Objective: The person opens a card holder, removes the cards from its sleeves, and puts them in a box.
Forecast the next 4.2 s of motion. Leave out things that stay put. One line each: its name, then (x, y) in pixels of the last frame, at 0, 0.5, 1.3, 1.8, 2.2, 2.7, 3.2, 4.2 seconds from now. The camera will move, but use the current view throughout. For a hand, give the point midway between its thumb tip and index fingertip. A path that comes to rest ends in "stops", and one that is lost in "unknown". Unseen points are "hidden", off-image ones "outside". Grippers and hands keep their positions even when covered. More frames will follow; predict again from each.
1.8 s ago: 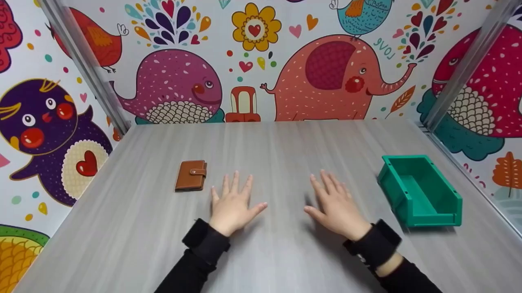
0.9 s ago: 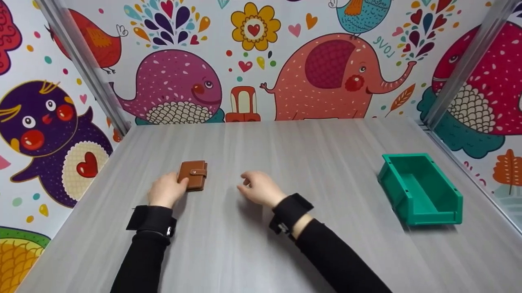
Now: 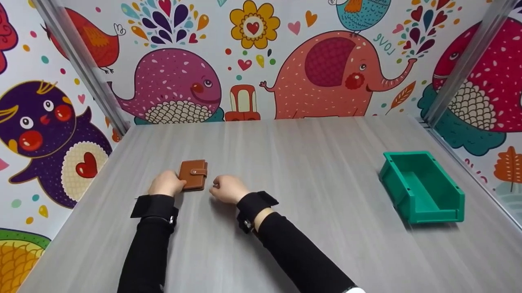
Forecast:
brown leather card holder: (193, 175) (193, 175) (195, 175) (205, 172) (226, 167) (258, 166) (281, 172) (291, 186)
left hand: (181, 187) (180, 190) (184, 190) (192, 181) (212, 179) (244, 178) (269, 186) (280, 201)
right hand: (212, 191) (208, 198) (208, 195) (216, 186) (237, 181) (270, 179) (295, 186) (306, 199)

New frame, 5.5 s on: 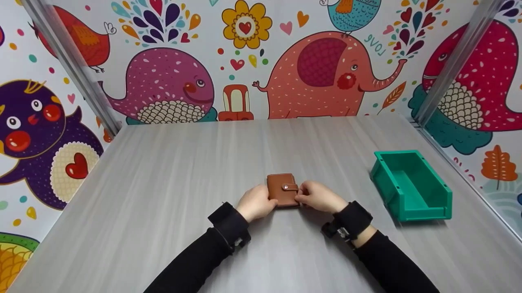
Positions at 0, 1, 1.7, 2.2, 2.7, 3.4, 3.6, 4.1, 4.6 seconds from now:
right hand: (298, 202) (293, 188) (286, 192) (287, 192) (289, 191) (288, 190) stops

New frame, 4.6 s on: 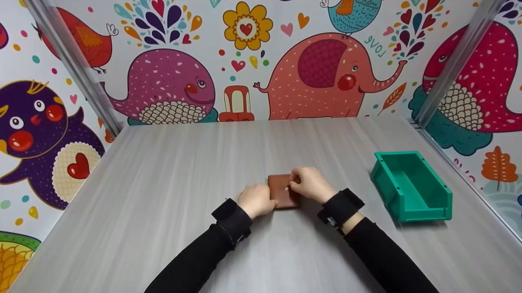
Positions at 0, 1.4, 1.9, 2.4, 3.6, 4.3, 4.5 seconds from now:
left hand: (272, 205) (271, 205) (272, 206) (272, 205) (272, 206) (280, 201) (288, 200)
right hand: (291, 187) (312, 188) (313, 190) stops

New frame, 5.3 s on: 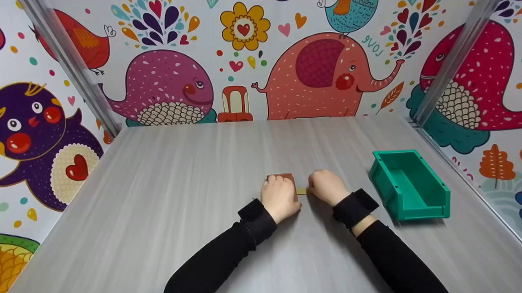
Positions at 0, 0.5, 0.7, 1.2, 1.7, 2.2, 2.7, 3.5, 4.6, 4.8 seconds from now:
brown leather card holder: (288, 181) (290, 185) (290, 189) (285, 191) (280, 192) (278, 192) (275, 192) (271, 193) stops
left hand: (294, 201) (291, 197) (288, 196) (280, 195) (270, 194) (258, 194) (251, 196) (246, 199) (241, 209) (240, 209)

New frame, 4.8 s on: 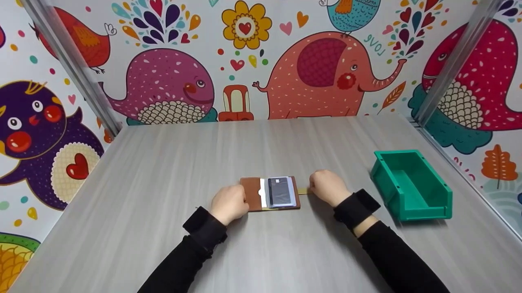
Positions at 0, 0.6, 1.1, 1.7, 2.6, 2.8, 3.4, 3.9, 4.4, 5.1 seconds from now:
left hand: (241, 208) (241, 208) (241, 208) (242, 208) (241, 209) (242, 208) (241, 209) (245, 205) (258, 199) (263, 201)
right hand: (313, 192) (313, 192) (310, 190) (297, 188) (291, 193) stops

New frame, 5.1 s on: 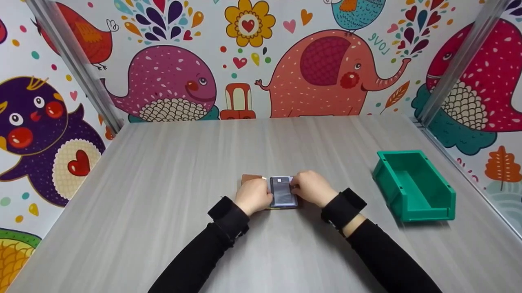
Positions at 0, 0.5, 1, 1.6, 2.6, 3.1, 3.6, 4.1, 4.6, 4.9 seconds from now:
black chip card: (281, 190) (281, 191) (282, 191) (281, 191) (272, 190) (272, 190) (270, 189) (263, 186) (262, 171) (265, 167)
left hand: (265, 200) (267, 200) (268, 199) (268, 198) (259, 198) (258, 198) (260, 198) (252, 196) (251, 183) (254, 179)

